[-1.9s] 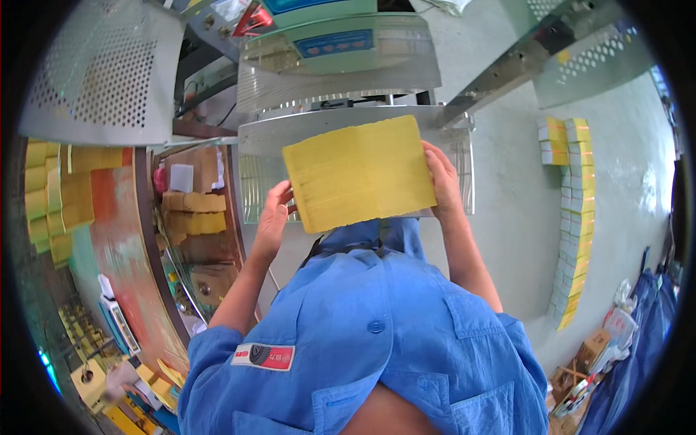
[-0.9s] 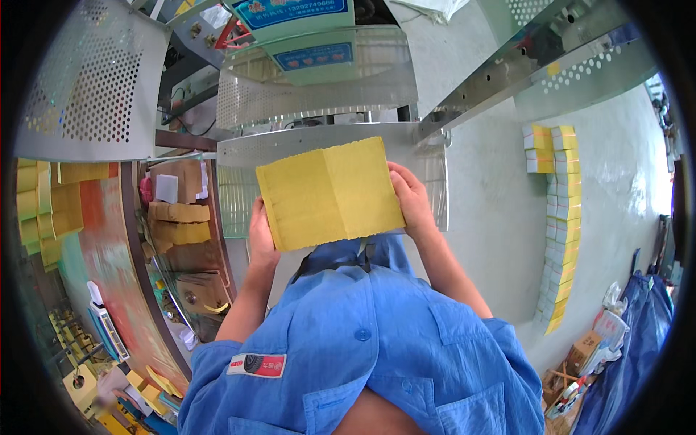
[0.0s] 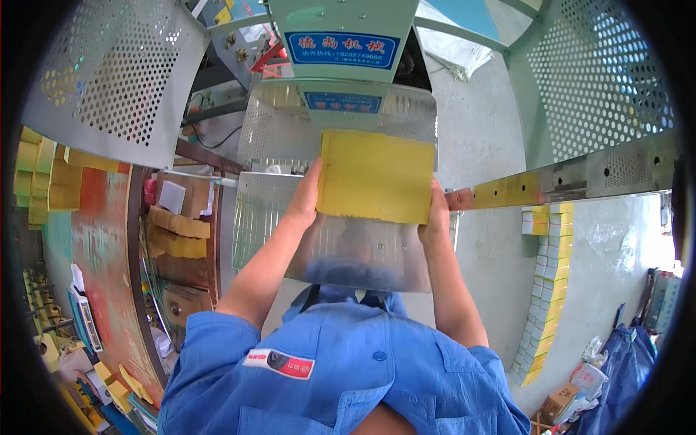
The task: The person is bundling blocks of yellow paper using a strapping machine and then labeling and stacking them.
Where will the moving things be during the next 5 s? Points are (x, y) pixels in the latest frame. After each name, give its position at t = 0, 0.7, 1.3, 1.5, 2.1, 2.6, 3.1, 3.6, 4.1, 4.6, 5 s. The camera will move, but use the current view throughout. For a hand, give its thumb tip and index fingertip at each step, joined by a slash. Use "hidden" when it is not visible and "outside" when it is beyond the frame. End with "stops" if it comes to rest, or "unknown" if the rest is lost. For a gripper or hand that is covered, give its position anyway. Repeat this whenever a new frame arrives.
block of yellow paper: (375, 177) (373, 177) (378, 175) (380, 174) (348, 219) (342, 238) (343, 240) (339, 234) (343, 238) (446, 304) (530, 336)
left hand: (318, 162)/(335, 162) (321, 167)/(336, 164) (330, 164)/(344, 164) (330, 162)/(344, 161) (295, 216)/(296, 214) (288, 225)/(288, 228) (289, 229)/(289, 228) (284, 203)/(298, 199) (286, 215)/(293, 206) (390, 268)/(396, 260) (523, 307)/(518, 303)
right hand: (431, 180)/(418, 170) (428, 181)/(419, 169) (427, 177)/(415, 169) (425, 178)/(413, 168) (403, 209)/(394, 204) (403, 226)/(399, 227) (407, 228)/(403, 234) (398, 220)/(395, 210) (405, 245)/(405, 228) (478, 321)/(478, 305) (529, 348)/(525, 341)

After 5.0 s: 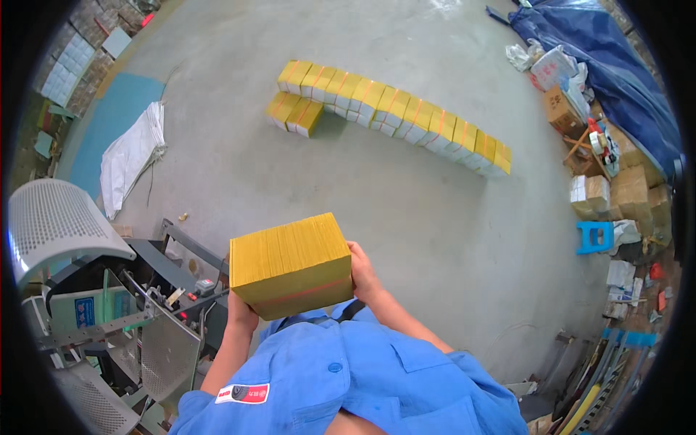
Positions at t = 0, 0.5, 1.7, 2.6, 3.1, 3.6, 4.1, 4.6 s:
block of yellow paper: (291, 266) (308, 149) (330, 127) (324, 127) (324, 127) hidden hidden hidden
left hand: (239, 273)/(250, 263) (269, 162)/(283, 164) (318, 139)/(324, 148) (284, 269)/(290, 276) (388, 294)/(391, 295) (425, 353)/(428, 344) outside outside
right hand: (343, 248)/(335, 246) (346, 134)/(340, 136) (348, 126)/(352, 130) (422, 207)/(423, 206) (323, 135)/(327, 137) (291, 289)/(287, 288) (258, 376)/(260, 372) outside

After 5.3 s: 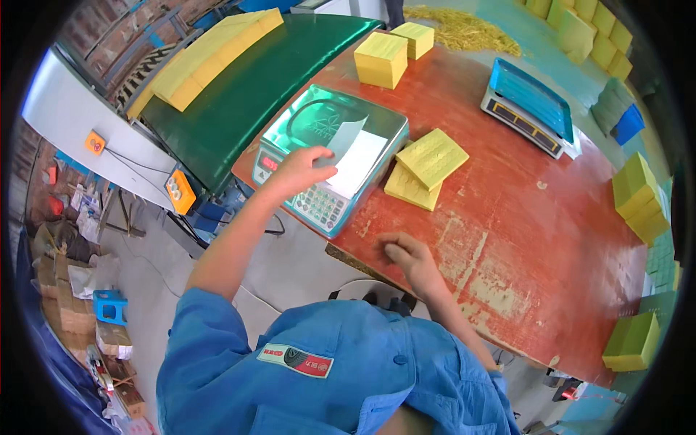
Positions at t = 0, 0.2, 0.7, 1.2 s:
left hand: (334, 175)/(329, 158) (327, 170)/(324, 172) (347, 155)/(337, 153) (337, 149)/(333, 155)
right hand: (389, 250)/(379, 242) (378, 188)/(368, 179) (354, 165)/(345, 151) (360, 171)/(353, 155)

